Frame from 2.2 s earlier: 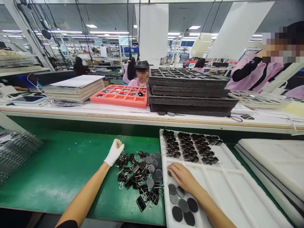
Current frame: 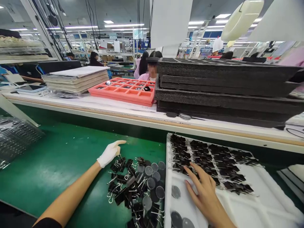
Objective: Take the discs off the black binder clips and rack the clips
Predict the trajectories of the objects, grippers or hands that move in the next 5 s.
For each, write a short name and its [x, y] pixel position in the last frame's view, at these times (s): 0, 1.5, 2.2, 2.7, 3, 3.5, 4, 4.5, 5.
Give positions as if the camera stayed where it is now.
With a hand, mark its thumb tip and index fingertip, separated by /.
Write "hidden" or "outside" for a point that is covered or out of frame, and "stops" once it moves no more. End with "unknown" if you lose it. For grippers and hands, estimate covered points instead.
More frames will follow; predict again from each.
round black watch part: hidden hidden [48, 164] [48, 164] [61, 158] [80, 148] [133, 146] [132, 150] [130, 149]
gray translucent disc: [176, 192] [176, 192] [176, 192] [176, 192] [176, 192] [176, 192] [178, 192] [157, 163] [132, 148]
left hand: [118, 150]/[125, 143] [120, 152]/[127, 146] [123, 147]/[130, 143] [108, 144]/[109, 137] [66, 155]/[57, 147] [86, 148]/[85, 145] [136, 147]/[137, 139] [134, 157]/[138, 144] [135, 156]/[137, 138]
right hand: [188, 181]/[184, 168] [187, 180]/[183, 167] [189, 175]/[183, 166] [192, 176]/[185, 167] [191, 175]/[185, 166] [191, 175]/[185, 167] [180, 196]/[178, 188] [157, 169]/[153, 163] [137, 153]/[131, 155]

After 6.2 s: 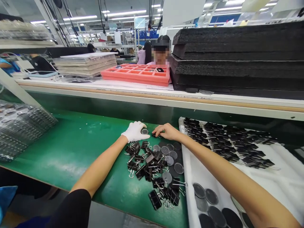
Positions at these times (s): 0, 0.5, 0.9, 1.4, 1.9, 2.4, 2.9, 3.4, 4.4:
round black watch part: [144, 132] [145, 133] [147, 132] [150, 132] [150, 132] [149, 133] [147, 134] [149, 136] [151, 134]
gray translucent disc: [144, 131] [147, 133] [149, 132] [152, 132] [152, 132] [148, 134] [149, 133] [151, 135] [152, 134]
black binder clip: [156, 134] [157, 134] [158, 134] [157, 134] [156, 133] [152, 133] [153, 130] [151, 131] [147, 133]
black binder clip: hidden hidden hidden hidden hidden [149, 148] [161, 135] [160, 138] [159, 135]
left hand: [148, 137]/[145, 128] [148, 136]/[150, 125] [150, 136]/[151, 124] [153, 136]/[154, 123] [154, 137]/[154, 124] [151, 136]/[155, 129] [152, 137]/[152, 126] [153, 142]/[156, 128] [151, 138]/[151, 130]
right hand: [160, 134]/[156, 138] [157, 120]/[157, 118] [159, 120]/[160, 119] [160, 120]/[160, 120] [159, 119]/[160, 119] [146, 142]/[153, 148] [160, 131]/[165, 137] [160, 134]/[165, 139] [155, 117]/[157, 120]

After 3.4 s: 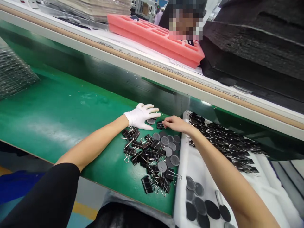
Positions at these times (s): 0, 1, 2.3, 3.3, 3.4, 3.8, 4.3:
round black watch part: [151, 122] [153, 120] [155, 116] hidden hidden hidden hidden
gray translucent disc: [151, 121] [153, 119] [155, 115] [300, 155] [288, 156] [266, 154] [275, 158]
black binder clip: [152, 117] [148, 118] [153, 114] [288, 150] [275, 150] [255, 150] [267, 154]
black binder clip: [161, 125] [159, 122] [159, 117] outside [295, 159] [270, 156] [279, 160]
left hand: [153, 128]/[159, 114] [151, 124]/[152, 115] [155, 111]/[152, 111] [155, 104]/[152, 110] [155, 104]/[152, 110] [155, 104]/[154, 110] [152, 101]/[151, 107]
right hand: [162, 122]/[166, 128] [161, 102]/[162, 106] unknown

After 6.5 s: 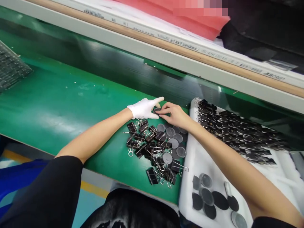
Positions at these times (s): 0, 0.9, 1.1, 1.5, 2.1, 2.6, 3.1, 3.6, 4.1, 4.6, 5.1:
gray translucent disc: [157, 111] [155, 107] [155, 108] [155, 108] [155, 112] [157, 112] [153, 105] [152, 110] [155, 111] [157, 111] [159, 112]
black binder clip: hidden [171, 112] [171, 112] [163, 114] [163, 114] [163, 114] [154, 103] [149, 106] [150, 108] [152, 109] [155, 111]
left hand: [158, 117]/[165, 99] [156, 112]/[161, 96] [156, 112]/[160, 96] [157, 112]/[161, 97] [156, 117]/[162, 99] [160, 119]/[165, 100] [158, 107]/[157, 94] [147, 100]/[150, 99] [154, 116]/[151, 107] [156, 116]/[153, 108] [161, 117]/[156, 108]
right hand: [161, 115]/[155, 114] [170, 105]/[174, 110] [170, 106]/[174, 111] [165, 108]/[172, 110] [169, 95]/[169, 96] [171, 95]/[170, 96] [157, 118]/[155, 114] [169, 109]/[170, 110] [164, 107]/[168, 111] [163, 90]/[162, 94] [170, 91]/[166, 94]

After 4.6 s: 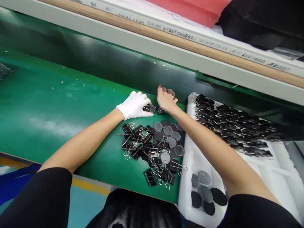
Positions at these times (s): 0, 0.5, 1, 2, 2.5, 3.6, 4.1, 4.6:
gray translucent disc: [152, 109] [155, 110] [155, 106] [268, 124] [281, 142] hidden hidden hidden
black binder clip: [147, 108] [151, 109] [149, 106] [257, 123] [272, 139] hidden hidden hidden
black binder clip: [160, 111] [160, 110] [160, 108] [280, 127] [291, 146] hidden hidden hidden
round black watch part: hidden hidden hidden hidden hidden hidden [40, 117] [83, 104]
left hand: [151, 114]/[148, 105] [157, 115]/[152, 106] [157, 109]/[153, 102] [148, 86]/[144, 100] [151, 87]/[148, 100] [128, 98]/[129, 100] [93, 125]/[87, 110] [93, 106]/[82, 98]
right hand: [158, 86]/[157, 90] [165, 87]/[161, 91] [170, 81]/[161, 87] [272, 131]/[260, 118] [286, 146]/[280, 138] [276, 145]/[283, 145] unknown

